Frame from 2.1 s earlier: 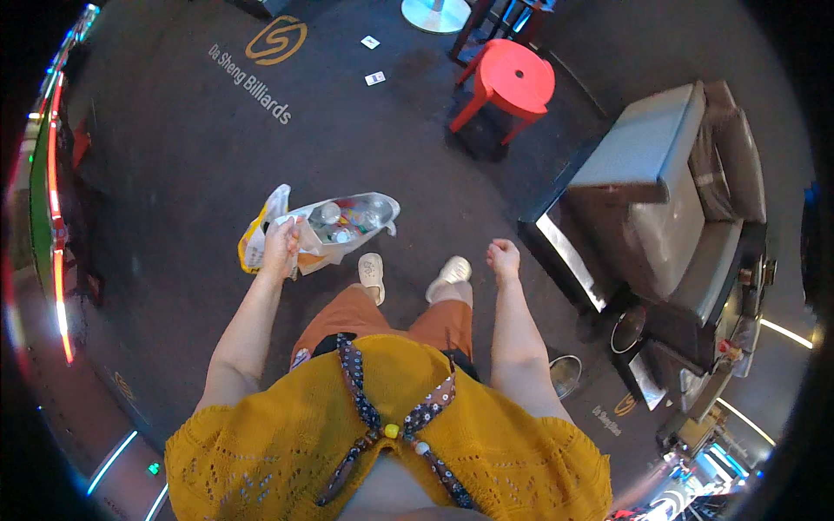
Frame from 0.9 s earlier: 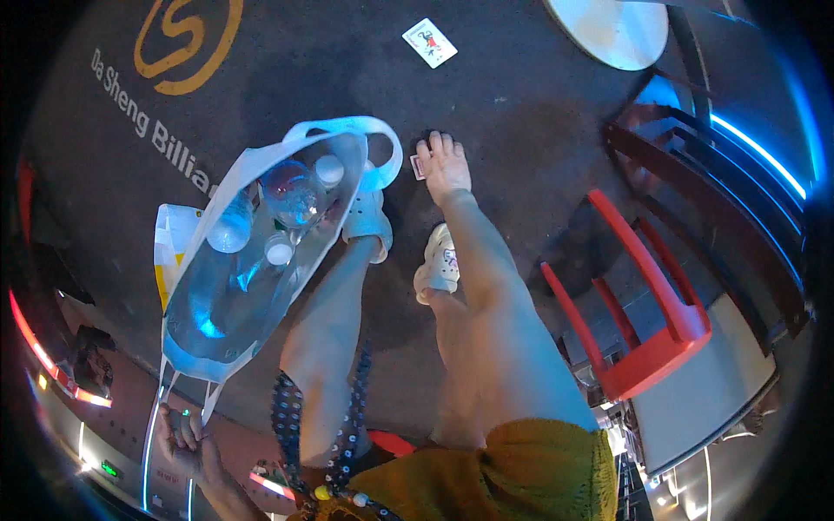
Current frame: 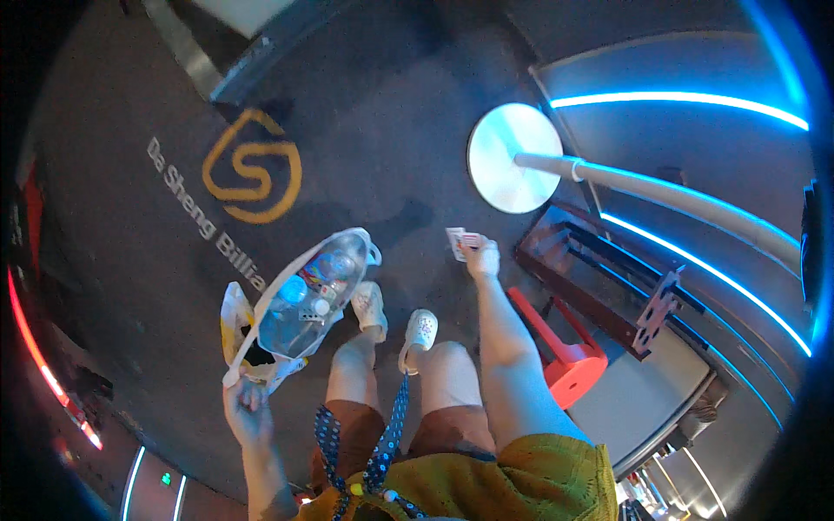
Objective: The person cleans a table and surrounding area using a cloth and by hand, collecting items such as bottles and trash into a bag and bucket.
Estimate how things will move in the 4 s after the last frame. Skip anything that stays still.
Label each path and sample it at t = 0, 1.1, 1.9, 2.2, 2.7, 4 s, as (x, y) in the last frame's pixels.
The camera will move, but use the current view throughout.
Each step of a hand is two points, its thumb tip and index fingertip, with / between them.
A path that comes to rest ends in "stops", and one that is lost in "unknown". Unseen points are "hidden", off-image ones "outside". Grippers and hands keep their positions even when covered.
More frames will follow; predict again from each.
white tote bag: (310, 297) (394, 70) outside outside outside outside
small yellow and white bag: (245, 336) (321, 42) outside outside hidden outside
playing cards: (464, 242) (443, 5) (531, 72) (414, 46) hidden hidden
left hand: (235, 382)/(242, 368) (302, 100)/(298, 104) outside/(351, 3) outside unknown
right hand: (463, 245)/(471, 239) outside (519, 74)/(536, 77) (411, 40)/(424, 28) (436, 145)/(448, 146) outside

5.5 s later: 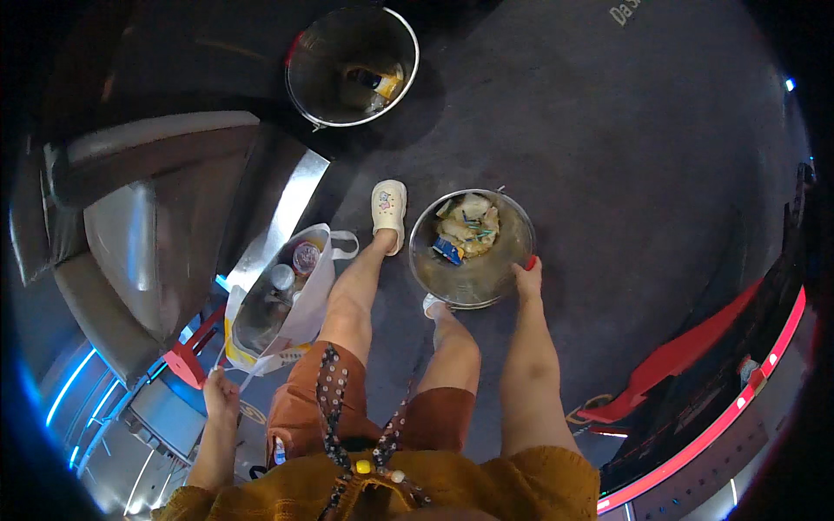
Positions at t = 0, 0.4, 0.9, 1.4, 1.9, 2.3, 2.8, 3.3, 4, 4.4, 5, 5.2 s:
white tote bag: (287, 297) (277, 281) (283, 261) (341, 238) (387, 216) (342, 187) (322, 174) (355, 228) (389, 219) (384, 218) (368, 221) (367, 230)
small yellow and white bag: (238, 341) (237, 335) (227, 305) (273, 275) (308, 273) (284, 246) (270, 240) (325, 301) (365, 300) (367, 303) (347, 301) (339, 303)
steel bucket with trash: (472, 247) (468, 235) (520, 111) (525, 56) stops
bottle with yellow and blue label: (373, 82) (373, 82) (373, 82) (373, 82) (371, 78) (382, 51) hidden hidden hidden hidden hidden hidden
wooden skewer: hidden hidden hidden hidden hidden hidden hidden hidden hidden hidden (349, 114) (338, 134)
left hand: (218, 367)/(216, 371) (228, 368)/(223, 377) (229, 353)/(228, 367) (261, 368)/(268, 366) (313, 369)/(316, 359) (309, 301)/(313, 284) (304, 300)/(309, 282) (399, 324)/(396, 320) (434, 295)/(414, 300) (441, 303)/(413, 310) (425, 323)/(404, 320) (415, 311)/(401, 305)
right hand: (514, 265)/(536, 255) (502, 250)/(501, 260) (578, 122)/(575, 129) (432, 79)/(412, 51) (393, 107)/(387, 100) (421, 73)/(412, 57) (375, 195)/(369, 179) (308, 97)/(308, 94) (331, 57)/(335, 58) (335, 56)/(341, 60) (351, 117)/(361, 126) (375, 142)/(384, 140)

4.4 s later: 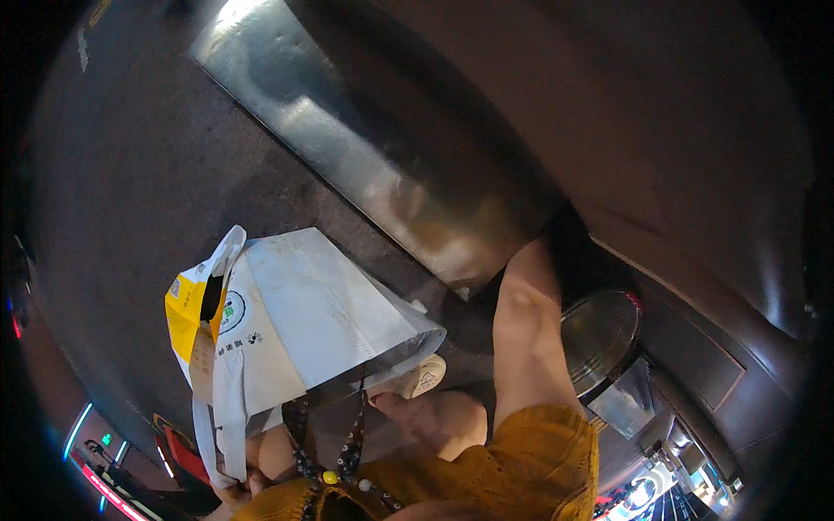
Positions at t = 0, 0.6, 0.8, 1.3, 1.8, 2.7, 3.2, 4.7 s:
white tote bag: (319, 319) (317, 328) (306, 338) (296, 333) (291, 323) (300, 314) (251, 339) (216, 306)
small yellow and white bag: (202, 313) (196, 309) (190, 309) (177, 270) (180, 278) (191, 286) (140, 341) (128, 277)
large steel bucket with red grip: (599, 341) (599, 341) (599, 341) (599, 341) (526, 339) (535, 401) (535, 401) (486, 309)
wooden skewer: hidden (466, 248) (451, 308) hidden hidden hidden hidden hidden
left hand: (255, 447)/(234, 426) (228, 439)/(216, 416) (233, 427)/(228, 402) (207, 415)/(197, 394) (200, 407)/(195, 385) (210, 365)/(198, 350) (155, 353)/(156, 346) (129, 407)/(115, 411)
right hand: (538, 199)/(530, 200) (461, 256)/(445, 259) (431, 372)/(430, 370) (493, 391)/(523, 386) (456, 295)/(460, 287) unknown

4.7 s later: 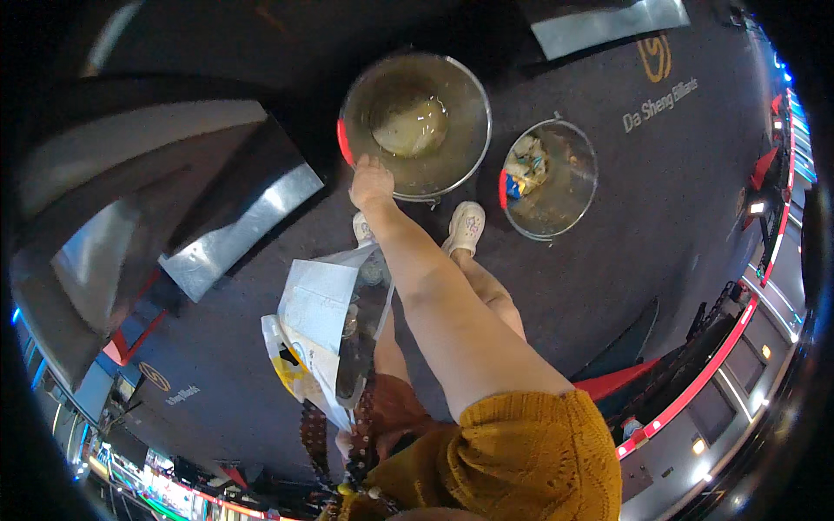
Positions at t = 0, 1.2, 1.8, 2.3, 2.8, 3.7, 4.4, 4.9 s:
white tote bag: (336, 319) (295, 321) (311, 313) (312, 322) (306, 354) (271, 345) (335, 297) (415, 367)
small yellow and white bag: (289, 362) hidden (261, 374) (283, 387) (284, 404) (285, 435) (232, 395) (191, 436)
large steel bucket with red grip: (416, 125) (529, 196) (562, 189) (543, 150) (471, 75) (449, 66) stops
bottle with yellow and blue label: hidden hidden (300, 314) (297, 327) (283, 331) (254, 341) (326, 300) (368, 382)
tea bottle with red label: hidden hidden hidden hidden hidden hidden (684, 161) (654, 276)
left hand: (360, 423)/(356, 434) (281, 416)/(289, 415) (284, 414)/(293, 441) (304, 417)/(313, 437) (320, 437)/(335, 446) (262, 439)/(273, 439) (220, 440)/(243, 455) (243, 467)/(249, 424)
right hand: (359, 175)/(367, 162) (536, 232)/(531, 222) (609, 226)/(596, 211) (578, 164)/(566, 149) (415, 88)/(419, 83) unknown

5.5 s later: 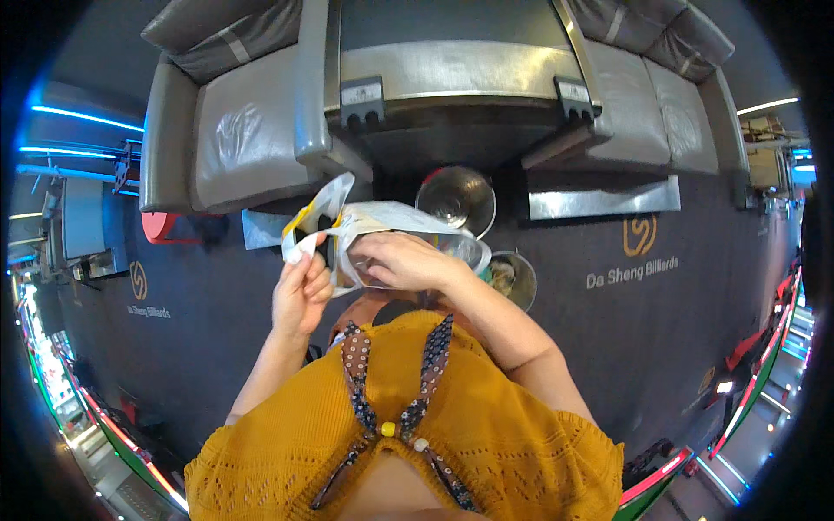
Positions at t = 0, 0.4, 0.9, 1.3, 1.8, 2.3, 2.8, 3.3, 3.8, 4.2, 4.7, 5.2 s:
white tote bag: (410, 241) (323, 249) (277, 255) (294, 275) (282, 277) (280, 266) (286, 268) (286, 263) (310, 257) (337, 230) (329, 219) (334, 207)
small yellow and white bag: (317, 219) (253, 224) (258, 315) (255, 323) (243, 310) (243, 296) (244, 296) (247, 301) (264, 293) (275, 270) (259, 256) (248, 185)
bottle with yellow and blue label: (355, 251) (333, 248) (266, 247) hidden hidden hidden hidden (281, 248) (303, 245) (326, 214) hidden hidden
tea bottle with red label: (406, 307) (285, 266) hidden hidden hidden hidden hidden hidden (303, 274) (325, 247) (319, 231) hidden
green cloth: hidden hidden hidden outside outside outside outside (513, 16) (504, 28) (441, 62) (330, 120) (308, 256)
left hand: (303, 254)/(321, 238) (188, 289)/(199, 296) (216, 296)/(223, 302) (234, 317)/(245, 314) (236, 298)/(246, 295) (224, 312)/(233, 307) (241, 305)/(249, 304) (227, 312)/(231, 315) (239, 320)/(242, 333) (251, 288)/(260, 298) (259, 297)/(274, 274) (270, 260)/(244, 234)
right hand: (374, 270)/(360, 255) (570, 145)/(565, 142) outside outside outside outside outside (509, 10)/(532, 10) (500, 35)/(522, 35) (442, 75)/(455, 55) (334, 100)/(333, 88) (329, 262)/(298, 256)

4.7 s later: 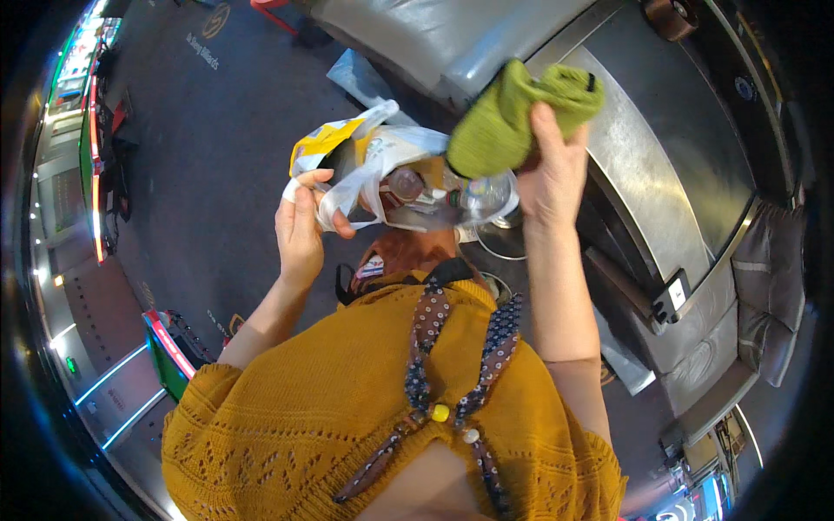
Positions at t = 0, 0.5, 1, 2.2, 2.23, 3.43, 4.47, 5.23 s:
white tote bag: (424, 182) (441, 229) (485, 212) (433, 155) (435, 155) (445, 160) (452, 157) (437, 155)
small yellow and white bag: (332, 150) (384, 109) (430, 117) (352, 110) (351, 112) (377, 162) (392, 122) (386, 120)
tea bottle with red label: (405, 185) hidden hidden (407, 156) (407, 153) (422, 150) (428, 150) hidden
green cloth: (519, 117) (374, 177) (418, 137) (342, 142) (349, 135) hidden hidden hidden
copper ashtray: (670, 16) (670, 16) (670, 16) (670, 16) (670, 16) (484, 327) (473, 342) (689, 37)
left hand: (300, 192)/(331, 176) (339, 224)/(336, 145) (298, 137)/(322, 95) (309, 138)/(321, 135) (312, 139)/(323, 138) (363, 79)/(358, 92) (371, 108)/(362, 113) (366, 145)/(354, 152)
right hand: (544, 109)/(553, 89) (387, 196)/(366, 165) (519, 190)/(527, 175) (573, 145)/(572, 134) (608, 132)/(611, 121) (465, 320)/(495, 333) (473, 339)/(477, 339) (666, 37)/(705, 56)

